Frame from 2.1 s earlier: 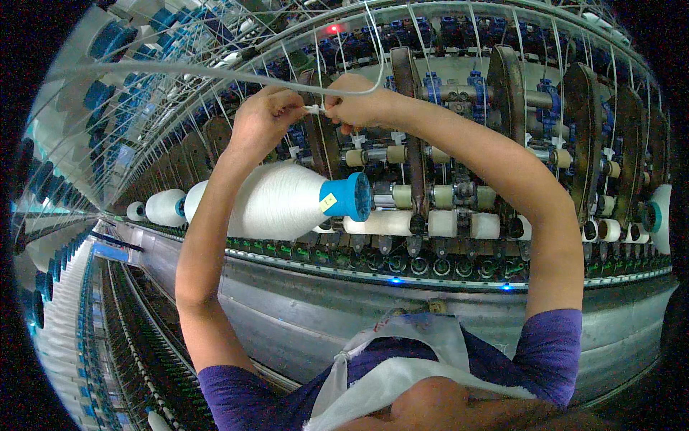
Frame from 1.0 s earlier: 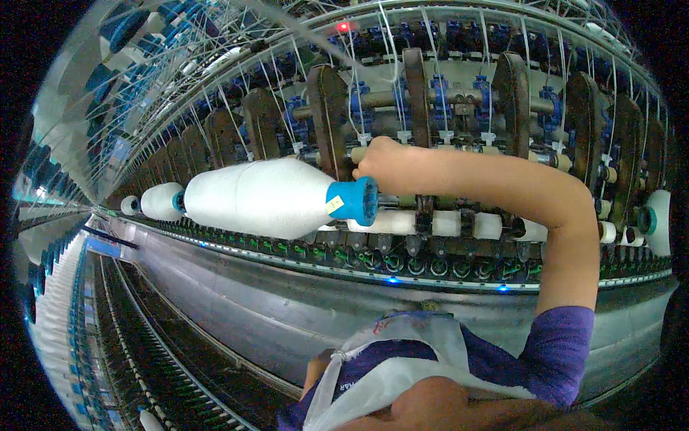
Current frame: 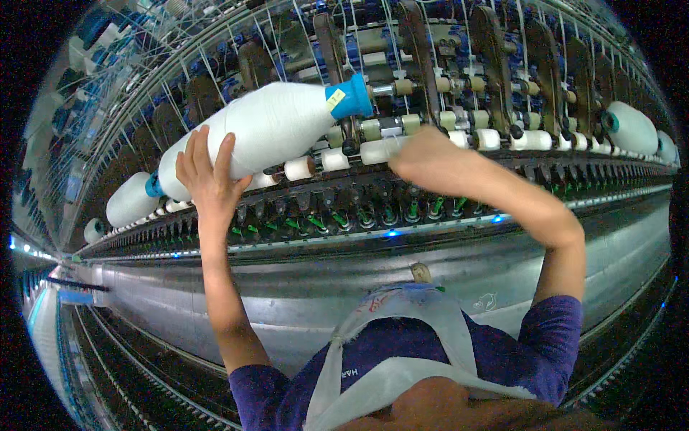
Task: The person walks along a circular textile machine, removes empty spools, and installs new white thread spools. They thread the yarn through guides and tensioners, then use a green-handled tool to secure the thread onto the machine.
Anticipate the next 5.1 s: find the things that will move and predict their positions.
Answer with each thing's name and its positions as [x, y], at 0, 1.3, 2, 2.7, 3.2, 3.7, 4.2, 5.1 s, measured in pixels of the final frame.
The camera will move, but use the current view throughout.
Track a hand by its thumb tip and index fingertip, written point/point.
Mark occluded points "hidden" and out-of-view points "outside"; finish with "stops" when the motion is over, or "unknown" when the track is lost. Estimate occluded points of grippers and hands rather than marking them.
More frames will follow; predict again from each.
left hand: [245, 176]/[230, 133] [396, 203]/[400, 198] [297, 305]/[297, 303] [364, 283]/[360, 281] [580, 152]/[573, 148] unknown
right hand: [410, 171]/[410, 168] [367, 93]/[383, 74] [378, 109]/[385, 77] [561, 259]/[565, 246] [601, 204]/[604, 189] unknown

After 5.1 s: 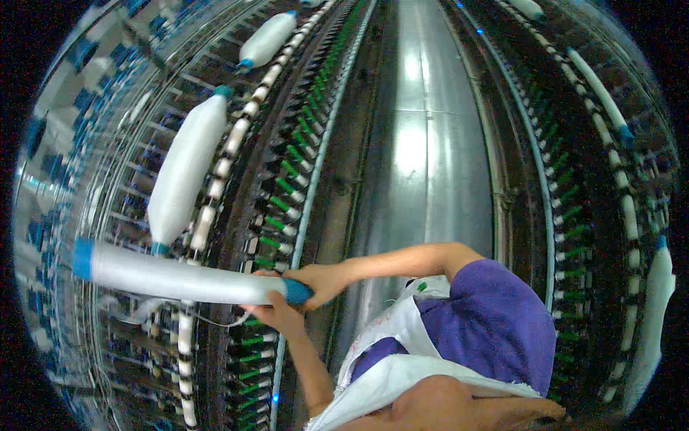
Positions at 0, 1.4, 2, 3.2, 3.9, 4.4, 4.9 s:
full white spool with teal core: [187, 168] [187, 168] [187, 168] [145, 267] hidden hidden hidden
nearly empty spool with blue core: [185, 280] [603, 79] outside hidden hidden hidden hidden
left hand: [266, 285]/[236, 277] [374, 332]/[365, 333] [345, 260]/[337, 251] [156, 284]/[155, 279] unknown
right hand: [304, 313]/[278, 283] [623, 115]/[632, 112] [391, 112]/[371, 98] [247, 252]/[211, 233] unknown

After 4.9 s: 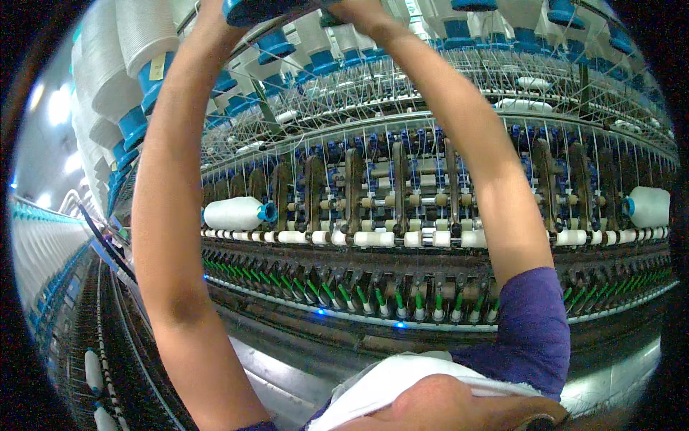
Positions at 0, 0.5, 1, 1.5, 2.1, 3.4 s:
white roving strand: hidden hidden [347, 147] hidden hidden [424, 150]
left hand: outside outside [402, 183]/[403, 177] [423, 118]/[427, 115] [433, 112]/[431, 112] [396, 172]/[403, 169]
right hand: outside [324, 17]/outside outside [432, 12]/[415, 14] [483, 97]/[475, 87] [425, 174]/[423, 171]

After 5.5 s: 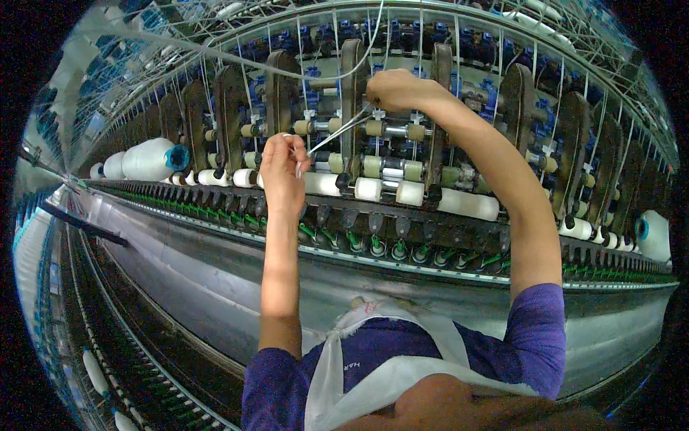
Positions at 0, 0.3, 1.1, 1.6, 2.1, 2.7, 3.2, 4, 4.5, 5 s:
green bobbin tube with white yarn: hidden hidden [354, 239] [354, 239] [354, 235] [300, 275] [287, 290] [320, 297] [294, 297] [240, 276]
white roving strand: [336, 131] [354, 125] hidden hidden hidden hidden hidden hidden hidden hidden
left hand: [275, 138]/[290, 141] [327, 149]/[325, 141] [333, 334]/[317, 330] [334, 306]/[330, 301] [362, 232]/[355, 224] [278, 244]/[302, 241] [272, 256]/[291, 257] [320, 269]/[325, 271] [300, 301]/[307, 291] [237, 265]/[238, 268]
right hand: [379, 101]/[381, 101] [388, 101]/[387, 100] [396, 97]/[395, 97] [396, 100]/[400, 101] [399, 99]/[406, 100] [373, 226]/[373, 220] [304, 298]/[311, 300] [317, 280]/[319, 282] [386, 268]/[392, 268] [364, 263]/[373, 245]

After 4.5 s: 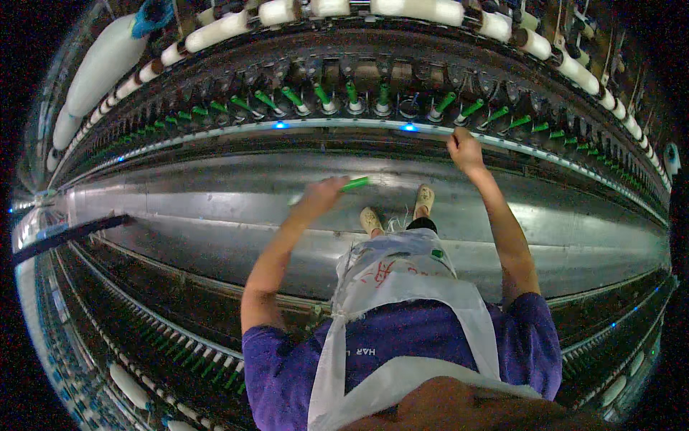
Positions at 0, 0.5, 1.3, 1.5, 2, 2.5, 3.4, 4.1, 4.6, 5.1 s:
green bobbin tube with white yarn: [334, 191] [250, 184] [249, 168] [246, 168] [255, 159] [323, 135] [413, 102] stops
white three-section clearer roller: [418, 9] [418, 9] [418, 9] [418, 9] [418, 9] [418, 9] [418, 9] [425, 115] [363, 131] [414, 12]
left hand: [342, 193]/[348, 178] [244, 172]/[245, 176] [248, 162]/[240, 154] [244, 161]/[233, 153] [252, 153]/[237, 145] [319, 138]/[315, 120] [416, 116]/[406, 102] [433, 111]/[455, 98] [360, 135]/[382, 112] [428, 9]/outside
right hand: [448, 138]/[454, 138] [409, 137]/[418, 115] [409, 127]/[412, 117] [404, 126]/[403, 115] [412, 122]/[413, 117] [426, 111]/[423, 109] [477, 46]/[470, 41] [438, 44]/[438, 42] [443, 1]/outside [483, 13]/[484, 7]

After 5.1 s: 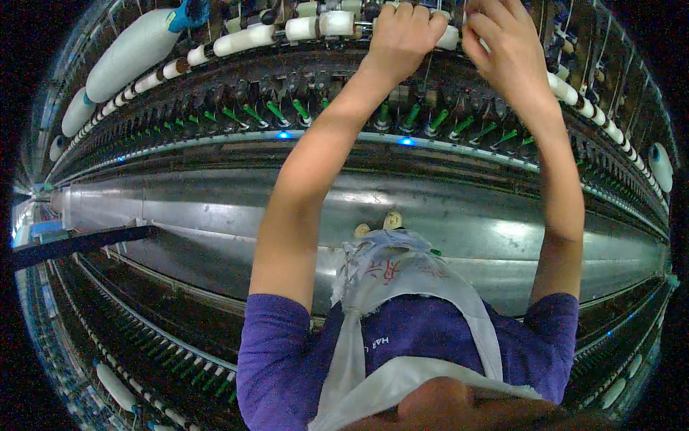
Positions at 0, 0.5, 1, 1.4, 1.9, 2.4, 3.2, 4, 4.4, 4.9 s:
left hand: [426, 29]/[433, 21] [422, 21]/[426, 22] [379, 133]/[380, 111] [370, 170]/[367, 152] [294, 136]/[285, 127] [282, 104]/[265, 90] [275, 39]/[280, 46] [305, 200]/[308, 187] [278, 187]/[280, 176] [274, 185]/[277, 180]
right hand: [471, 31]/[471, 26] [436, 114]/[436, 103] [433, 79]/[426, 73] [436, 76]/[428, 70] [443, 91]/[440, 81] [326, 161]/[327, 154] [330, 183]/[330, 178] [352, 210]/[351, 198] [264, 249]/[252, 242] [320, 199]/[324, 193]

